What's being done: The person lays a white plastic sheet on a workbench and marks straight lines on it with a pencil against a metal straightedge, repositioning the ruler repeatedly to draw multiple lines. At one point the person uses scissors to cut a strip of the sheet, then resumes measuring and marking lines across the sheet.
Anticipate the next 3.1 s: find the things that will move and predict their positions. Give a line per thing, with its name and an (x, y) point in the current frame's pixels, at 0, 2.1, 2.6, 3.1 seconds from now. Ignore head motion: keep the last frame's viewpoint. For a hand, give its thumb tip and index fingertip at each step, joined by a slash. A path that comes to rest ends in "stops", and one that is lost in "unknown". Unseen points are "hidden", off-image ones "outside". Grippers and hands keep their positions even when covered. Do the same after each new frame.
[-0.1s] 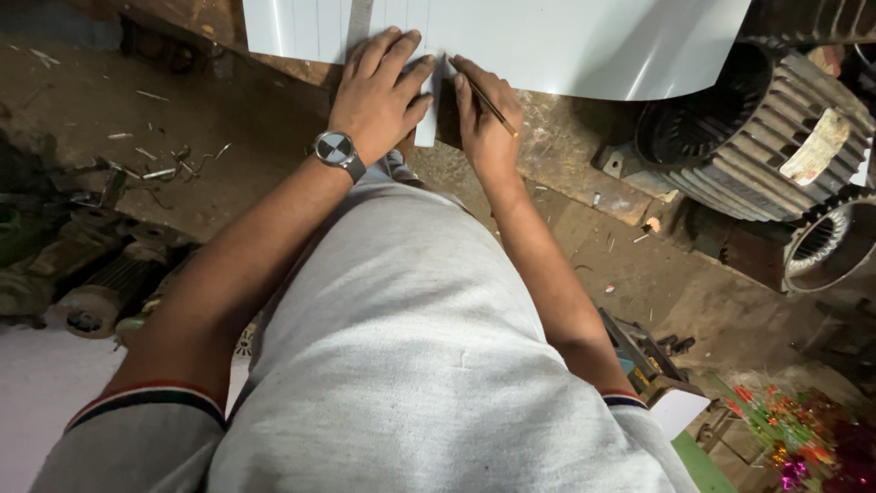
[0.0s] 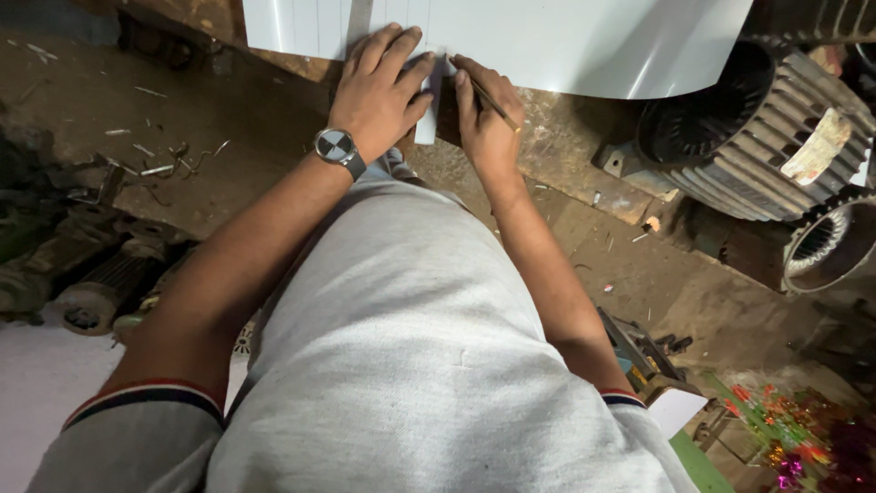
pencil: (485, 96) (510, 57) outside (471, 20)
large white plastic sheet: (500, 33) hidden (489, 22) (489, 7)
right hand: (462, 76)/(461, 64) (497, 26)/(495, 15) outside (471, 0)/outside

